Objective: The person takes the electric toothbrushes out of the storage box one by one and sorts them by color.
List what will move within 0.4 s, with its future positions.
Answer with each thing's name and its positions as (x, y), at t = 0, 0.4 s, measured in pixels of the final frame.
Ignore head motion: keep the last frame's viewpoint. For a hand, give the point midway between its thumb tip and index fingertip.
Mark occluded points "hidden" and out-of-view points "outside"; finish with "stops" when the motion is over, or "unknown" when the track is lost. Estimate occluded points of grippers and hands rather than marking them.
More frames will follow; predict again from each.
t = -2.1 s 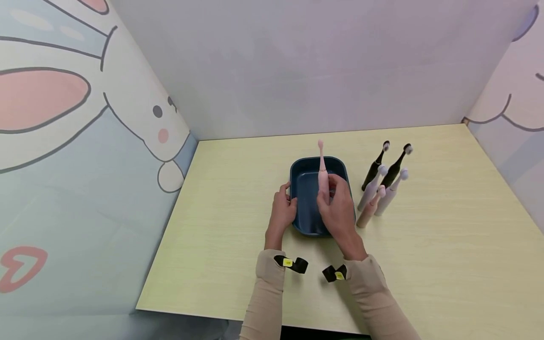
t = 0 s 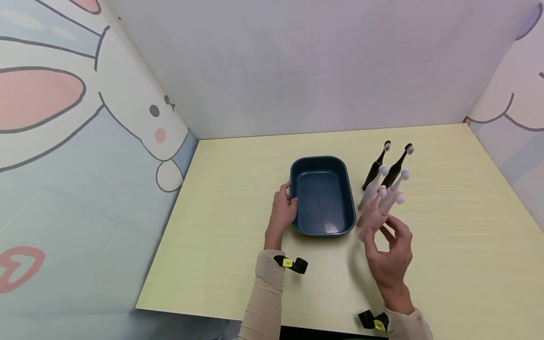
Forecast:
pink electric toothbrush: (380, 215) (394, 215)
right hand: (384, 225) (397, 223)

